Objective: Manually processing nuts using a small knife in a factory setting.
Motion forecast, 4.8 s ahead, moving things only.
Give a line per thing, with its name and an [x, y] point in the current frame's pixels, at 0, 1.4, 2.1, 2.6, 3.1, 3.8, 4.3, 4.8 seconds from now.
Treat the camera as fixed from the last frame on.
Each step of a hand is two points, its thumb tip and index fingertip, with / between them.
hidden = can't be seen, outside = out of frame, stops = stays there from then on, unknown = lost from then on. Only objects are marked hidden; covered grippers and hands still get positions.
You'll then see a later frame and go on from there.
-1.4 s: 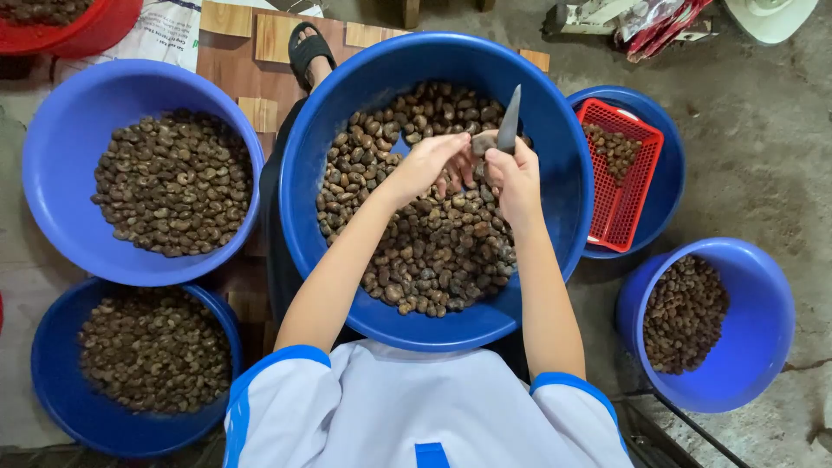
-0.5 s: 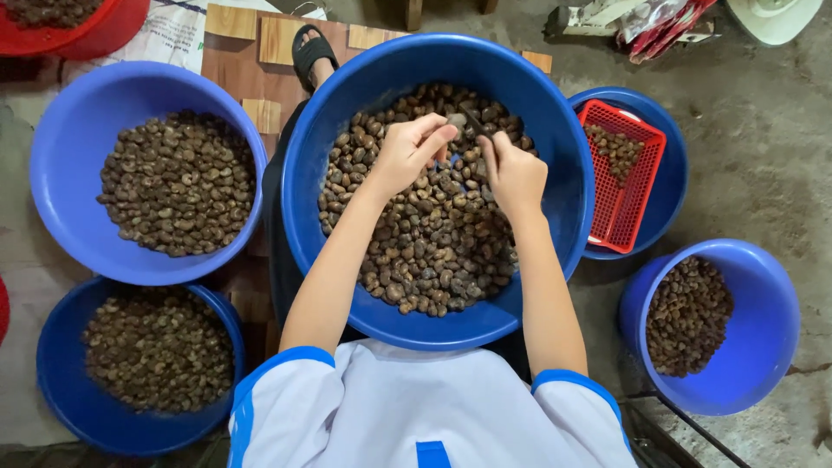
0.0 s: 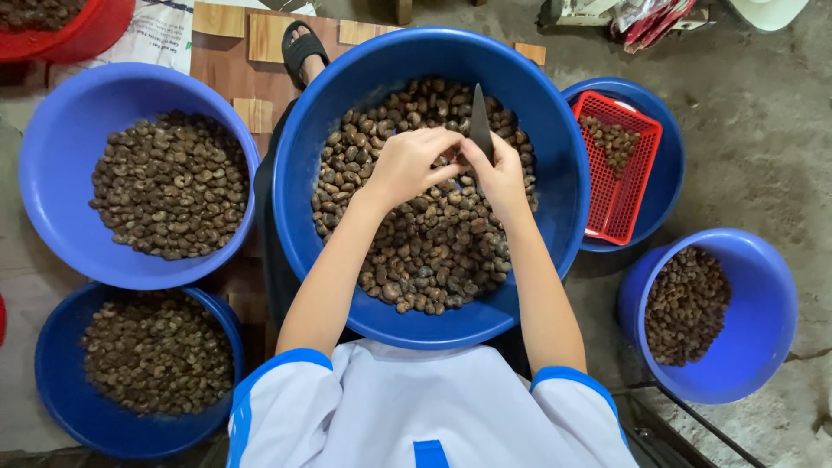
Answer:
small knife: [480, 124] [493, 106] [494, 122] [485, 119] [474, 126] [509, 114] [495, 142] [482, 115]
left hand: [460, 164]/[460, 139] [470, 155]/[465, 143] [461, 133]/[454, 164] [446, 121]/[435, 116] [446, 132]/[440, 121] [467, 146]/[478, 173] [447, 129]/[458, 171] [440, 125]/[437, 136]
right hand: [469, 141]/[463, 152] [468, 136]/[471, 132] [480, 143]/[478, 143] [486, 130]/[505, 154] [481, 138]/[495, 151] [485, 139]/[485, 139] [469, 158]/[476, 144] [491, 131]/[495, 154]

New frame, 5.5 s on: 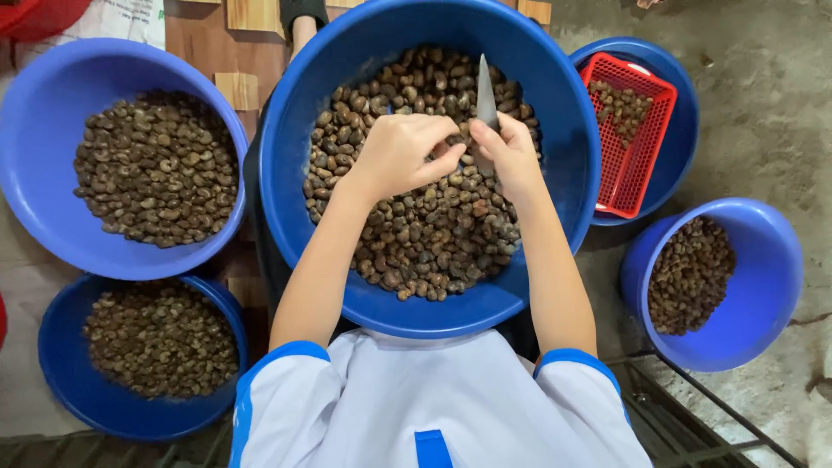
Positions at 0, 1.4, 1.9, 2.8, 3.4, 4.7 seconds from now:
small knife: [486, 99] [484, 81] [517, 80] [706, 63] [696, 69] [473, 84]
left hand: [466, 143]/[454, 138] [455, 102]/[464, 119] [465, 124]/[469, 128] [518, 261]/[522, 243] [408, 149]/[384, 113] [457, 122]/[460, 104]
right hand: [472, 125]/[472, 136] [483, 106]/[476, 126] [492, 106]/[492, 103] [678, 63]/[682, 58] [672, 67]/[681, 68] [460, 105]/[460, 112]

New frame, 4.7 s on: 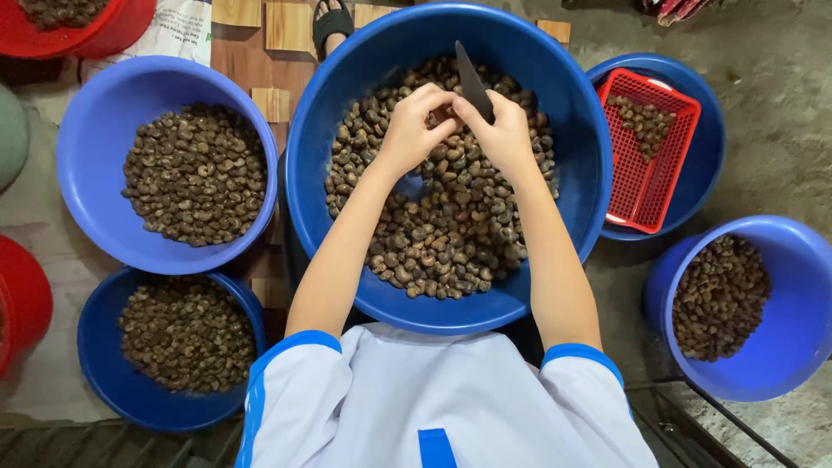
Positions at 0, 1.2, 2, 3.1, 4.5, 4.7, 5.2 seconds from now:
small knife: [472, 85] [471, 78] [450, 96] [481, 79] [720, 91] [633, 67] [493, 82]
left hand: [457, 121]/[461, 104] [431, 91]/[447, 116] [416, 86]/[429, 112] [448, 109]/[455, 131] [450, 151]/[471, 129] [450, 146]/[459, 137] [470, 131]/[459, 132]
right hand: [460, 103]/[462, 112] [468, 98]/[479, 117] [456, 108]/[470, 123] [465, 98]/[463, 108] [686, 76]/[690, 82] [607, 62]/[610, 70] [474, 104]/[475, 110]

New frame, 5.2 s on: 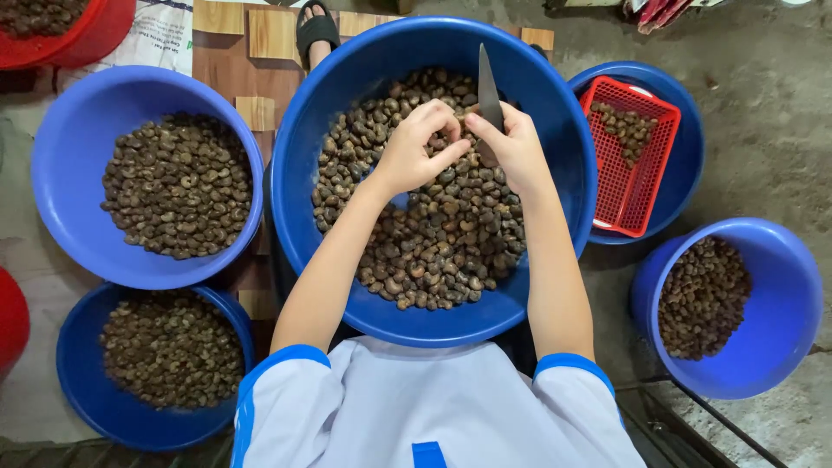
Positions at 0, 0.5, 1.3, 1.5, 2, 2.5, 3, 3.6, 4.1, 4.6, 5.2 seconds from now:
small knife: [489, 91] [453, 105] [464, 95] [496, 86] [487, 99] [454, 114] [460, 114] [490, 98] [465, 119] [460, 100] [527, 76]
left hand: [467, 141]/[456, 141] [428, 102]/[427, 87] [434, 110]/[437, 94] [454, 128]/[462, 113] [445, 125]/[469, 139] [426, 107]/[441, 112] [430, 114]/[439, 107] [464, 135]/[466, 108] [455, 126]/[452, 128] [446, 114]/[442, 119] [481, 135]/[473, 114]
right hand: [470, 113]/[471, 119] [459, 123]/[477, 135] [470, 115]/[486, 130] [489, 102]/[476, 131] [470, 127]/[464, 115] [461, 128]/[470, 139] [459, 130]/[471, 144] [478, 125]/[465, 133] [474, 122]/[470, 136] [471, 116]/[476, 126] [497, 103]/[501, 99]

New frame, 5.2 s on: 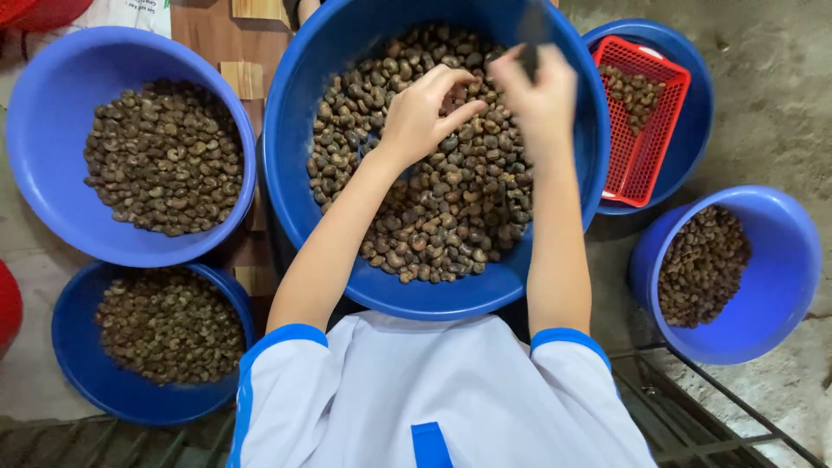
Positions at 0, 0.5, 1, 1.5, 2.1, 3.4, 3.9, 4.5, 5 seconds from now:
small knife: [532, 36] [678, 42] [518, 73] [476, 104] [486, 58] [462, 72] [500, 57] [473, 65] [485, 56]
left hand: [481, 104]/[472, 80] [491, 189]/[490, 180] [445, 140]/[436, 100] [434, 126]/[422, 112] [455, 76]/[464, 73] [440, 66]/[439, 85] [465, 102]/[469, 81] [431, 78]/[427, 54] [460, 107]/[466, 87]
right hand: [499, 67]/[503, 63] [642, 45]/[654, 44] [514, 99]/[522, 94] [488, 129]/[493, 123] [489, 76]/[484, 82] [473, 88]/[486, 110] [481, 83]/[476, 93] [488, 87]/[498, 102] [477, 86]/[463, 94]

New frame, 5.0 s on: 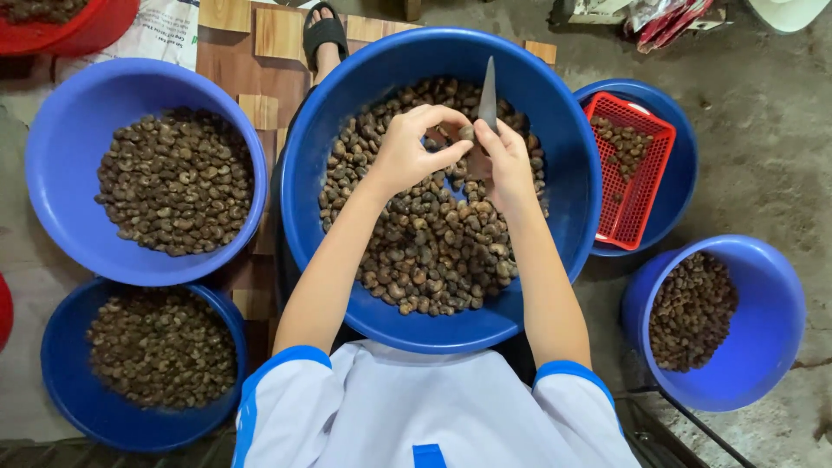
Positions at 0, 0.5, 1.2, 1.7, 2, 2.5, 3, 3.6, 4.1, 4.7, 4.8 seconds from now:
small knife: [489, 97] [483, 100] [690, 112] [641, 111] [633, 95] [626, 92] [519, 121] [512, 125] [490, 136] [503, 136] [501, 140]
large blue basin of nuts: [441, 190] [441, 190] [441, 190] [448, 190] [467, 207] [469, 192] [456, 202] stops
left hand: [466, 141]/[472, 124] [457, 126]/[452, 128] [508, 266]/[477, 257] [510, 340]/[468, 314] [507, 253]/[517, 246] [488, 150]/[470, 162] [473, 135]/[480, 109] [479, 143]/[496, 154] [468, 138]/[477, 135] [472, 142]/[471, 128] [474, 148]/[475, 136]
right hand: [481, 124]/[468, 130] [492, 117]/[502, 128] [658, 100]/[670, 106] [621, 119]/[622, 133] [619, 102]/[626, 103] [615, 104]/[611, 108] [502, 139]/[508, 136] [491, 150]/[497, 136] [502, 151]/[502, 154] [510, 144]/[519, 166] [505, 147]/[516, 169]

